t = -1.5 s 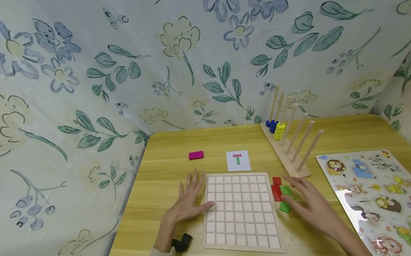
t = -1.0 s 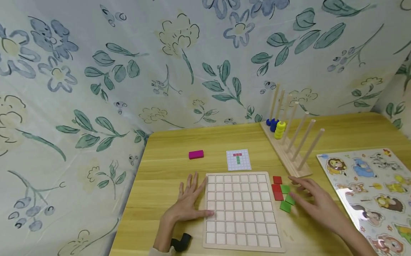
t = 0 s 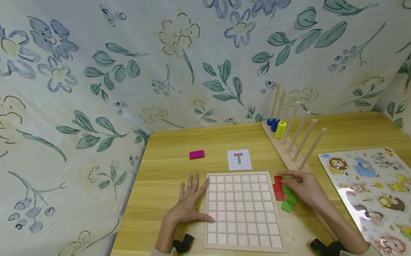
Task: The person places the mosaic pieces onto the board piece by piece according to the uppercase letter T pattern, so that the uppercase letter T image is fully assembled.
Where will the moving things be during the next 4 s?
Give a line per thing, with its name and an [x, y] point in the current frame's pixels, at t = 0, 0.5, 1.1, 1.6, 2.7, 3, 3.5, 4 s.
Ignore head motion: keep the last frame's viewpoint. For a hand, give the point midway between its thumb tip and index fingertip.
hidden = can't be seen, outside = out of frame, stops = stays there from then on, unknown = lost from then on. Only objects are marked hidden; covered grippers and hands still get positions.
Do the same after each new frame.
red square mosaic tile: [279, 180] [278, 180] [279, 182] [280, 180] [281, 181] [276, 178] [251, 183] [247, 185]
right hand: [283, 178] [282, 178] [283, 182] [285, 181] [286, 184] [281, 180] [255, 184] [251, 186]

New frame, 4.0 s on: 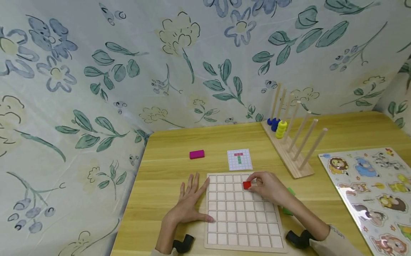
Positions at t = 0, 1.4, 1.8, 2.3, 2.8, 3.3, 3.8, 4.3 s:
right hand: [251, 186] [251, 188] [268, 184] [286, 189] stops

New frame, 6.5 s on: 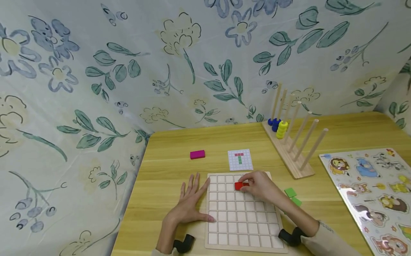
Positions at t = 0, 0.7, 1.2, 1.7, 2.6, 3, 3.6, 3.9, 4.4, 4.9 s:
right hand: [242, 186] [243, 188] [243, 188] [242, 189] [278, 189] [287, 196] [284, 200] stops

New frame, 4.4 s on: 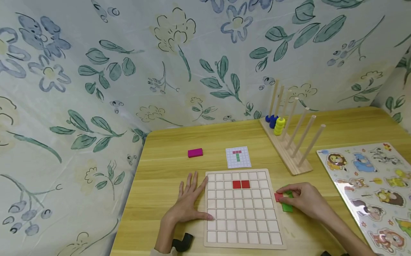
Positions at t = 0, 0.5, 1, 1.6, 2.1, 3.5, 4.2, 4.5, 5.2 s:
red square mosaic tile: [279, 197] [279, 195] [278, 192] [278, 191] [279, 189] [228, 183] stops
right hand: [281, 198] [280, 195] [281, 193] [281, 193] [282, 191] [231, 185] stops

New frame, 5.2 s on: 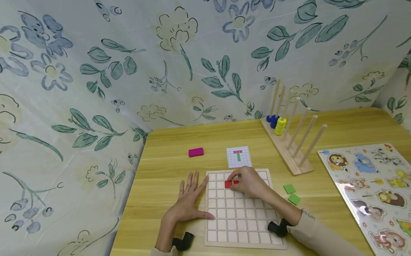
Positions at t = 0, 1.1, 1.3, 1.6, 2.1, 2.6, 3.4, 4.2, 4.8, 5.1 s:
right hand: [232, 186] [265, 184] [277, 185] [291, 186] [297, 187] [295, 187] [291, 188] [287, 186] stops

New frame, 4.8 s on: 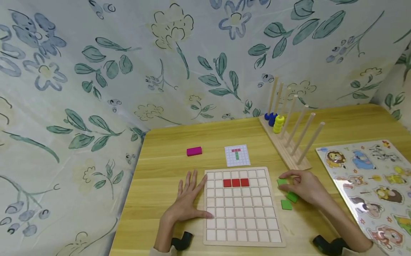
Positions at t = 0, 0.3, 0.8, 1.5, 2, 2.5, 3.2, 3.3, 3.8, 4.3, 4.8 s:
green square mosaic tile: [282, 182] [281, 182] [281, 180] [246, 190] [237, 192] stops
right hand: [283, 183] [285, 183] [284, 182] [250, 192] [240, 194] [240, 195] [241, 194] [241, 194] [241, 194] [269, 187] [299, 194]

